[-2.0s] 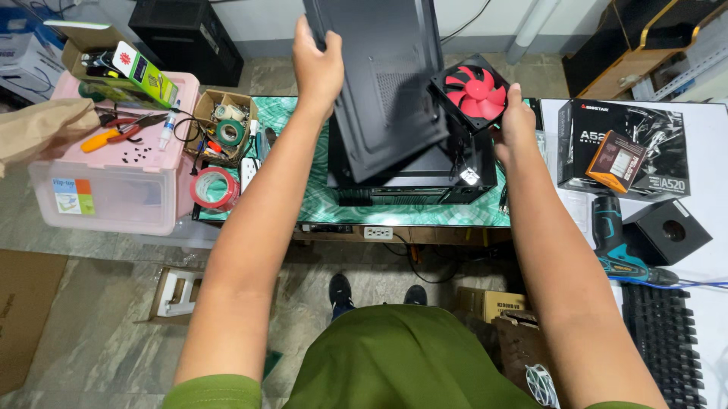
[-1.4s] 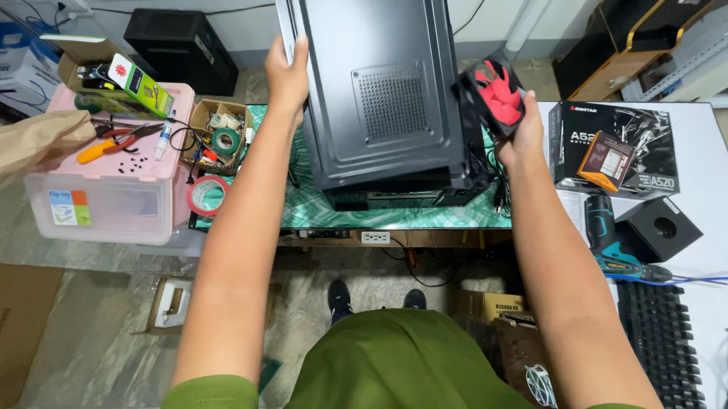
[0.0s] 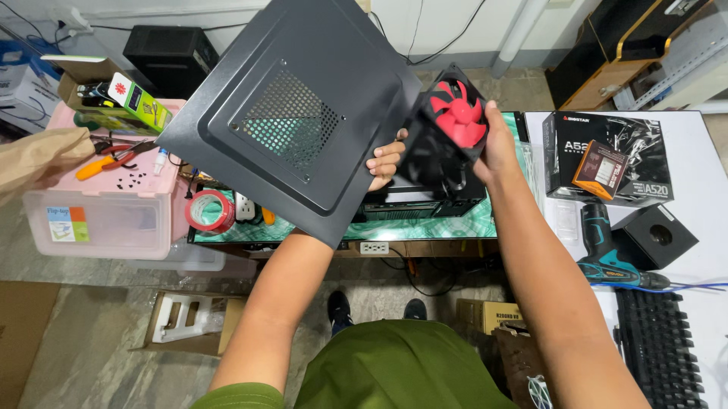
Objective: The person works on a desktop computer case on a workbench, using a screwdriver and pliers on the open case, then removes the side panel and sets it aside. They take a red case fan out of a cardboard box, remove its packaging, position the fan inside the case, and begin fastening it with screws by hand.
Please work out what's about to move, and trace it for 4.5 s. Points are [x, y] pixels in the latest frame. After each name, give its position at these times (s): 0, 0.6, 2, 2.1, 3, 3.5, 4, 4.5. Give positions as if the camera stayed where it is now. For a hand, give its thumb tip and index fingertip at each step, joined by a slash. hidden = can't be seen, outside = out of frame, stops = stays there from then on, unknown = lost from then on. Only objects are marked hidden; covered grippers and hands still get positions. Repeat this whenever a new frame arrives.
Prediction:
black vented case side panel: [298, 105] [299, 113] [325, 124] [326, 120] [334, 114] [367, 121] [378, 103] [401, 110]
red-bladed case fan: [455, 116] [446, 134] [435, 141] [425, 142] [445, 113] [470, 79] [505, 68] [518, 53]
left hand: [382, 133]/[401, 137] [374, 115]/[401, 132] [353, 122]/[390, 135] [352, 121]/[381, 138] [377, 111]/[416, 99] [402, 123]/[446, 119] [376, 92]/[425, 86] [319, 100]/[352, 99]
right hand: [491, 103]/[469, 101] [459, 150]/[449, 156] [442, 151]/[441, 157] [441, 149]/[434, 153] [462, 129]/[439, 137] [487, 84]/[452, 104] [507, 77]/[482, 88] [519, 62]/[510, 78]

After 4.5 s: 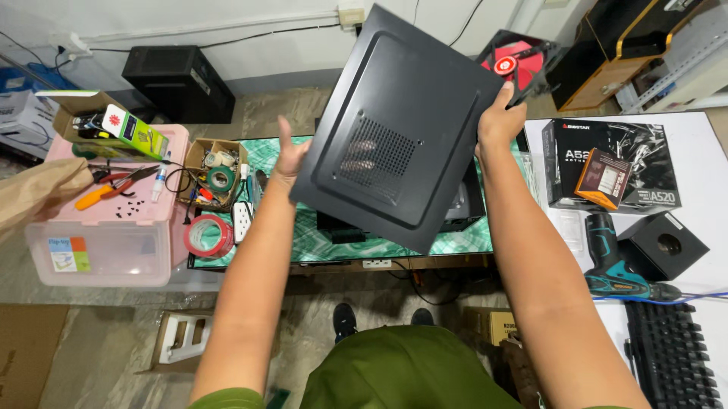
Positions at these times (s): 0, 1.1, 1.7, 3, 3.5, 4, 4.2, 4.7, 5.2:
black vented case side panel: [396, 128] [447, 118] [395, 102] [400, 145] [393, 148] stops
red-bladed case fan: [512, 66] [421, 134] [420, 117] [411, 155] [401, 159] [408, 158] [406, 158] stops
left hand: [312, 124]/[346, 120] [388, 128]/[366, 117] [406, 134]/[423, 122] [353, 156]/[353, 143] [346, 163]/[329, 144] [348, 163]/[331, 143] [349, 161]/[337, 144] [346, 163]/[349, 148] [342, 164]/[347, 149]
right hand: [514, 75]/[506, 90] [449, 165]/[443, 159] [402, 154]/[428, 150] [378, 188]/[404, 183] [394, 188]/[413, 182] stops

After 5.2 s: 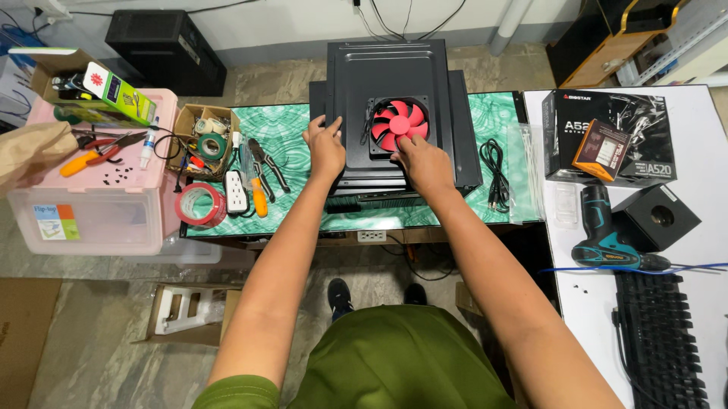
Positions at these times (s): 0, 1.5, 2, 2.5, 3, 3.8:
left hand: [338, 133]/[342, 118] [412, 116]/[409, 102] [404, 113]/[404, 104] [402, 107]/[406, 107] [409, 103]/[413, 101] [411, 108]/[410, 99]
right hand: [391, 155]/[406, 150] [421, 109]/[417, 99] [417, 109]/[414, 105] [414, 113]/[415, 108] [417, 106]/[424, 107] [422, 106]/[422, 104]

